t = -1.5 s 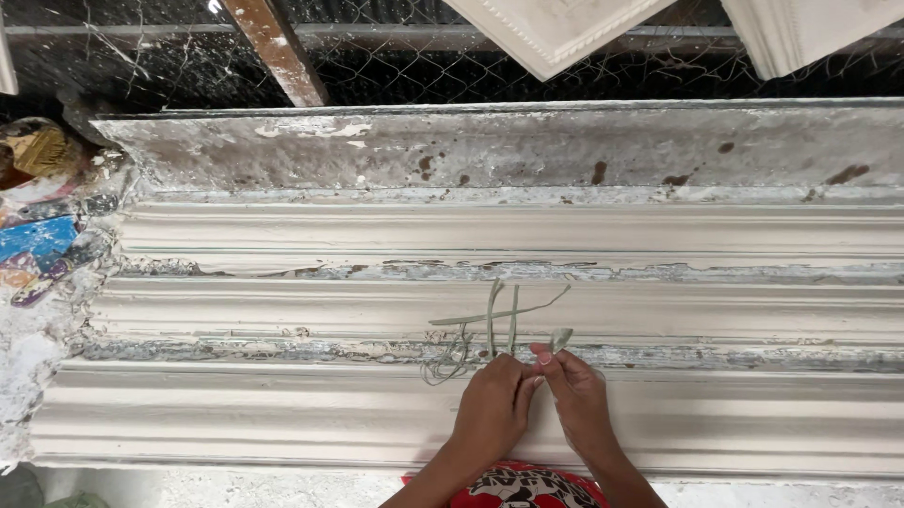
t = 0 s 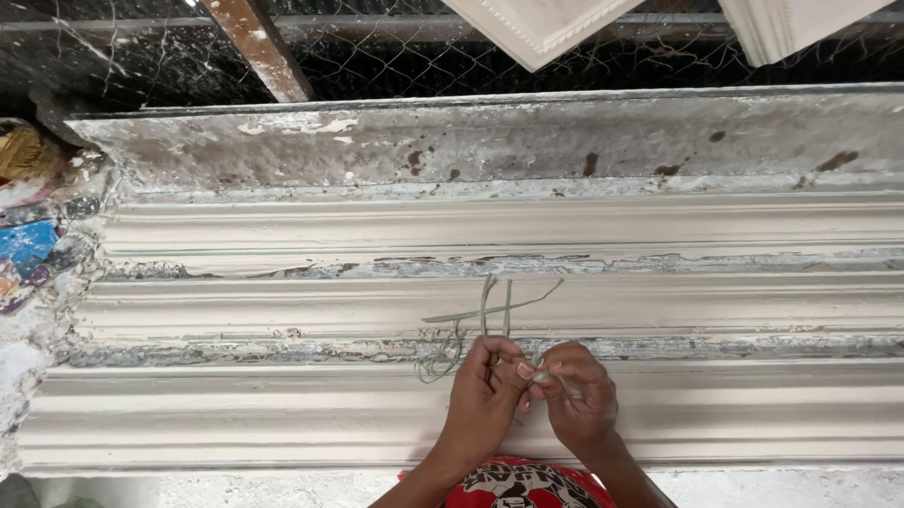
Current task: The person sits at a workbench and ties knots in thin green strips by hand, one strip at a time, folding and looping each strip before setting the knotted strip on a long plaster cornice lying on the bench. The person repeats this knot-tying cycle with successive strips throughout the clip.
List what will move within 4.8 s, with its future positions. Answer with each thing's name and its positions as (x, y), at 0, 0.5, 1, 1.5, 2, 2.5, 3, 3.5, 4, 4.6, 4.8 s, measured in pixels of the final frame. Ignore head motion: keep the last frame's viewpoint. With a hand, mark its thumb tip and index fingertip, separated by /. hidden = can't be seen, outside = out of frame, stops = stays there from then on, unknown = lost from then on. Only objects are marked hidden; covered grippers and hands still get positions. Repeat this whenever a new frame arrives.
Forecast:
thin green strip: (538, 375) (520, 369) (522, 372) (526, 369) (529, 374) (530, 369) (527, 395) (507, 358) (497, 376) (526, 398) (476, 385)
left hand: (525, 366)/(521, 361) (519, 374)/(526, 365) (515, 373)/(524, 379) (524, 366)/(523, 368) (537, 377)/(533, 371) (518, 370)/(525, 372) (506, 372)/(493, 413) (499, 365)/(518, 355) (486, 352)/(497, 344) (520, 412)/(514, 414) (466, 353)/(457, 364)
right hand: (542, 378)/(553, 363) (538, 369)/(535, 361) (529, 368)/(525, 358) (531, 372)/(535, 362) (547, 369)/(541, 361) (528, 380)/(529, 343) (564, 390)/(562, 400) (559, 350)/(548, 350) (518, 416)/(528, 418) (547, 366)/(551, 369) (499, 412)/(509, 416)

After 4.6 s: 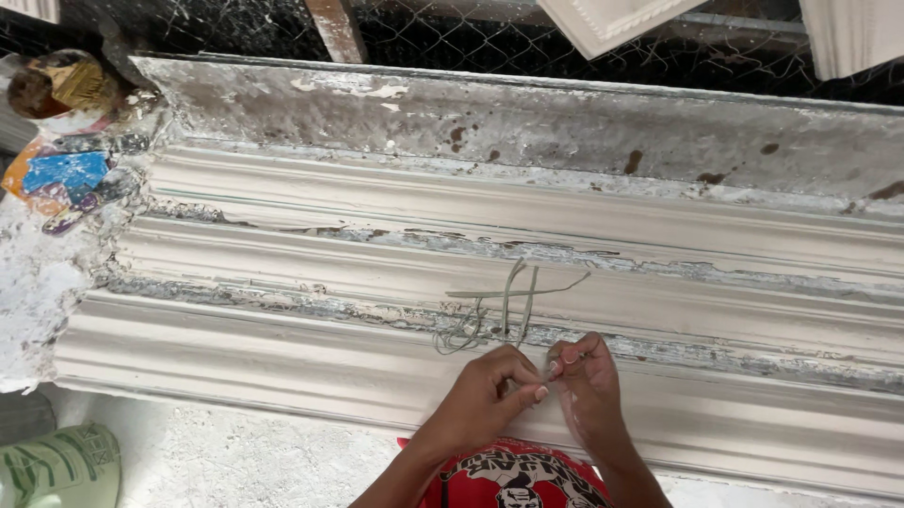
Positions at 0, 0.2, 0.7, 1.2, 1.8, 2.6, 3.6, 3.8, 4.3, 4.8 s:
thin green strip: (545, 381) (496, 362) (499, 391) (427, 372) (408, 301) (352, 296) stops
thin green strip: (506, 305) (506, 305) (506, 305) (506, 305) (508, 315) (427, 356) (460, 332) (465, 334) (451, 348) (457, 333)
left hand: (537, 394)/(530, 395) (489, 331)/(478, 341) (481, 430)/(494, 437) (420, 330)/(412, 323) (382, 330)/(392, 330) (397, 307)/(420, 318) (455, 347)/(464, 359) (458, 352)/(463, 364) (436, 370)/(452, 353) (445, 337)/(455, 331)
right hand: (567, 355)/(571, 358) (513, 393)/(523, 398) (519, 372)/(529, 370) (444, 406)/(454, 410) (502, 337)/(510, 312) (473, 370)/(461, 370) (494, 323)/(466, 318) (494, 330)/(472, 325) (465, 369)/(467, 377) (473, 353)/(462, 341)

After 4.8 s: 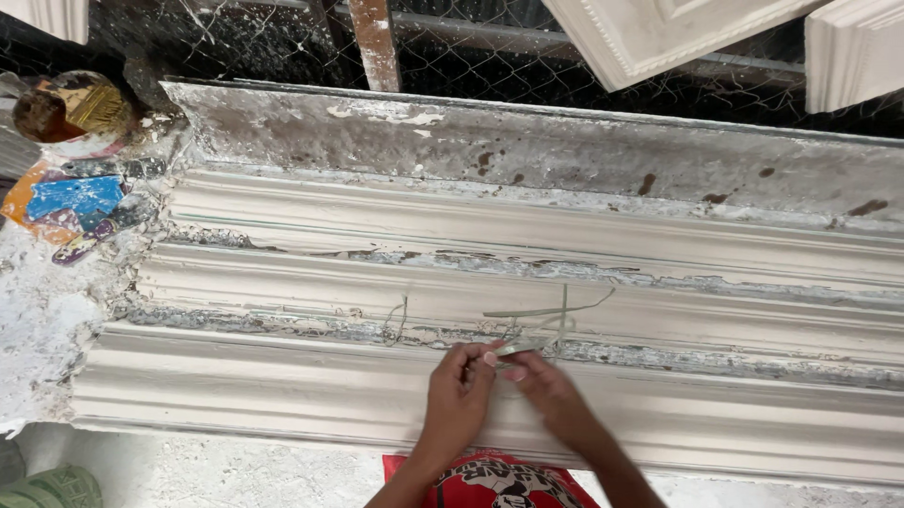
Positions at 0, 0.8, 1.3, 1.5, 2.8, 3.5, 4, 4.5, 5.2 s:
thin green strip: (504, 353) (526, 372) (523, 392) (517, 387) (511, 370) (516, 368) (518, 370) (518, 359) (517, 377)
left hand: (492, 358)/(499, 351) (524, 428)/(529, 416) (512, 416)/(527, 406) (509, 380)/(512, 389) (505, 376)/(515, 372) (513, 363)/(514, 369) (519, 376)/(521, 369) (504, 372)/(514, 371) (496, 407)/(506, 408)
right hand: (515, 372)/(498, 360) (519, 395)/(507, 404) (525, 408)/(518, 408) (519, 385)/(526, 386) (518, 371)/(514, 358) (518, 373)/(518, 365) (529, 376)/(526, 367) (511, 377)/(507, 355) (523, 381)/(516, 366)

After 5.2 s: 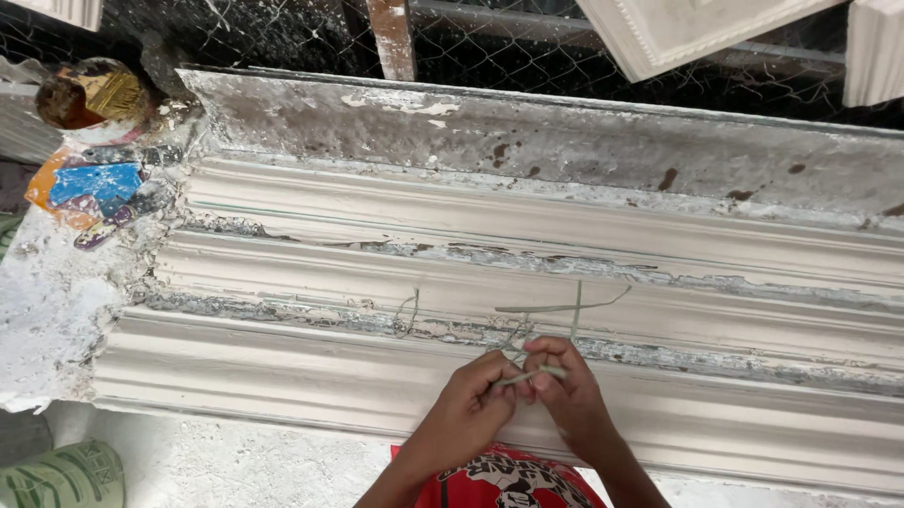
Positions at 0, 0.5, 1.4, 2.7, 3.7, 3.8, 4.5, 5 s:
thin green strip: (528, 374) (528, 375) (538, 366) (487, 357) (419, 316) stops
thin green strip: (575, 319) (575, 319) (575, 319) (575, 319) (571, 351) (573, 349) (534, 375) (522, 354)
thin green strip: (565, 306) (565, 306) (565, 306) (565, 306) (565, 306) (545, 323) (540, 343) (540, 343)
left hand: (507, 403)/(516, 405) (511, 401)/(532, 406) (533, 401)/(538, 402) (479, 333)/(466, 341) (427, 345)/(411, 330) (459, 347)/(461, 339) (482, 349)/(510, 361) (520, 367)/(525, 377)
right hand: (534, 377)/(528, 362) (555, 357)/(536, 353) (568, 350)/(572, 352) (507, 391)/(517, 391) (564, 359)/(560, 351) (571, 372)/(565, 370) (570, 356)/(549, 362) (548, 350)/(516, 353)

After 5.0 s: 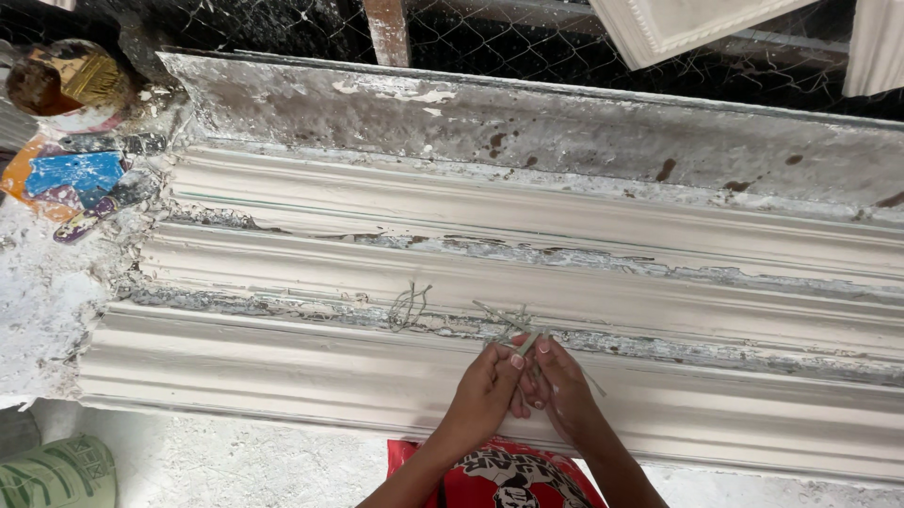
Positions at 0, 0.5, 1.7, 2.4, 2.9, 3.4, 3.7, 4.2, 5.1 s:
thin green strip: (523, 350) (527, 363) (543, 348) (540, 384) (538, 384) (532, 374) (539, 368) (529, 357) (520, 362)
left hand: (517, 360)/(521, 369) (525, 366)/(524, 375) (511, 367)/(507, 368) (533, 429)/(532, 422) (525, 398)/(532, 392) (517, 362)/(520, 366) (531, 361)/(528, 370) (517, 364)/(523, 364) (508, 358)/(509, 360)
right hand: (544, 342)/(513, 345) (537, 345)/(515, 354) (525, 357)/(507, 352) (532, 401)/(531, 405) (534, 388)/(530, 390) (527, 373)/(533, 361) (535, 379)/(546, 372) (527, 363)/(527, 360) (516, 366)/(517, 358)

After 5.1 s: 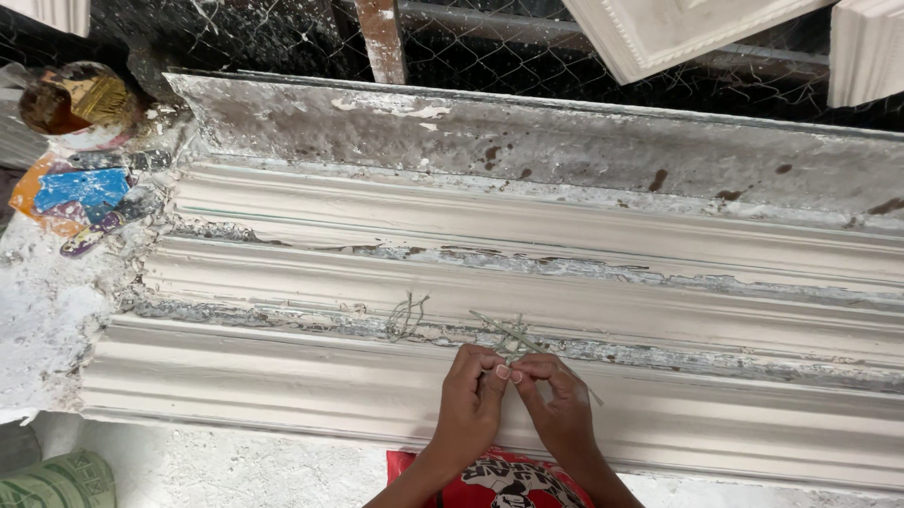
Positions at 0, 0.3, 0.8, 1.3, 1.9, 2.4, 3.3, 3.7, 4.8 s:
thin green strip: (510, 368) (520, 368) (518, 372) (524, 368) (527, 384) (499, 355) (528, 370) (523, 379) (499, 366)
left hand: (503, 367)/(505, 369) (517, 367)/(515, 372) (516, 379)/(517, 374) (515, 377)/(517, 370) (502, 377)/(489, 398) (477, 342)/(491, 347) (500, 382)/(513, 401) (509, 386)/(496, 389) (487, 366)/(477, 368)
right hand: (513, 375)/(513, 367) (523, 376)/(519, 368) (529, 378)/(524, 370) (538, 368)/(540, 343) (554, 375)/(556, 393) (543, 360)/(532, 361) (552, 358)/(555, 364) (540, 368)/(548, 371) (515, 369)/(522, 375)

